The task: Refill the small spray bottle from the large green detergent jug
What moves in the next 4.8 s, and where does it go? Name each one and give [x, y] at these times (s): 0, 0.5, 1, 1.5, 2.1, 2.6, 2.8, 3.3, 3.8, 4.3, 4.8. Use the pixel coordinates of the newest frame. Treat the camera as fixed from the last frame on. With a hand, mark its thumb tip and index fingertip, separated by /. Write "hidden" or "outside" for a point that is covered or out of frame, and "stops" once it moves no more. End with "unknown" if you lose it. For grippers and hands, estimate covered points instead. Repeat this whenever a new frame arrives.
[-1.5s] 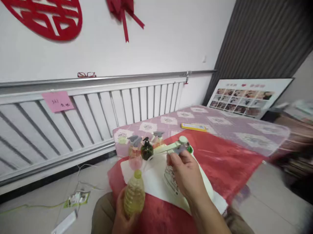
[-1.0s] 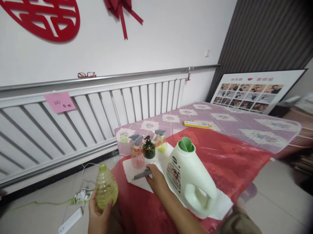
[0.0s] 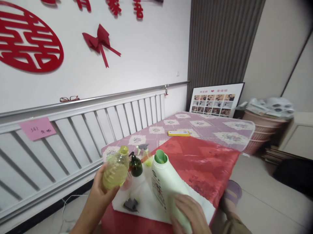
ribbed yellow transparent bottle: [116, 170] [132, 163] [136, 159] [136, 158] [137, 158] [138, 157] [138, 156] stops
left hand: [119, 180]/[108, 163] [129, 173]/[124, 152] [133, 167]/[129, 148] [133, 166]/[131, 146] [134, 166]/[133, 147] [132, 165]/[134, 145] [131, 164]/[134, 144] [129, 164]/[134, 144] stops
right hand: [175, 217]/[172, 203] [179, 201]/[178, 197] [180, 202]/[179, 200] stops

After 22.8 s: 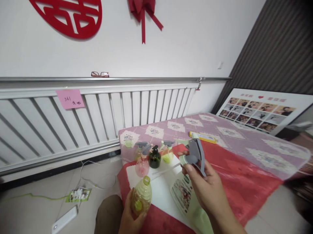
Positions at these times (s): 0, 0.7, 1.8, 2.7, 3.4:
ribbed yellow transparent bottle: [141, 196] [150, 196] [153, 199] [155, 204] [153, 204]
gray trigger spray head with tube: [194, 155] [168, 166] [175, 181] [176, 185] [175, 178]
left hand: [144, 207]/[132, 189] [146, 212]/[137, 187] [148, 209]/[142, 192] [150, 224]/[145, 190] [146, 221]/[142, 192]
right hand: [184, 164]/[184, 160] [164, 175]/[161, 168] [169, 189]/[165, 181] [170, 192]/[166, 184] [170, 187]/[167, 180]

